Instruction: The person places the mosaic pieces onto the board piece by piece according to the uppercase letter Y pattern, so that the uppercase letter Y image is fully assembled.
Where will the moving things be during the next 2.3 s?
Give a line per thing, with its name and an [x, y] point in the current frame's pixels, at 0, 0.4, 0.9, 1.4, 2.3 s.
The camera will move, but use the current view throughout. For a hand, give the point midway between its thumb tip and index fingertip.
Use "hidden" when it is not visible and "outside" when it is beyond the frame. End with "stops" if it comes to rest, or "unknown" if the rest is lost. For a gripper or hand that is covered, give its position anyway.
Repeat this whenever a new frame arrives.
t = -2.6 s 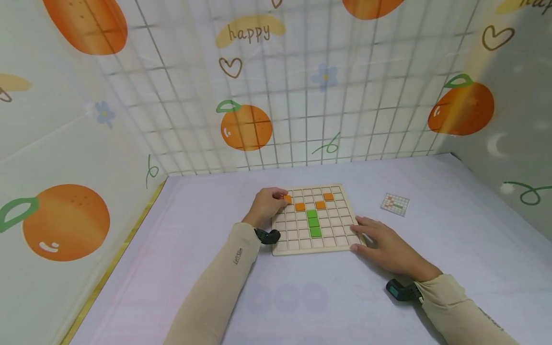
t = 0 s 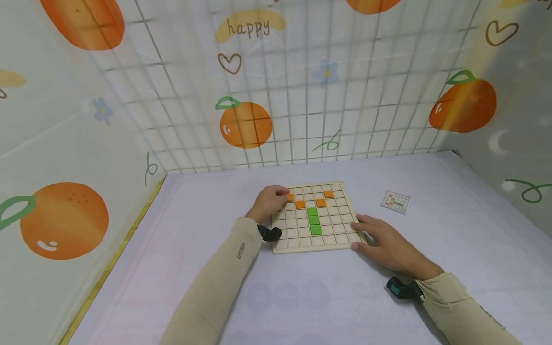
left hand: [287, 195] [286, 195] [287, 196] [288, 196] [275, 197]

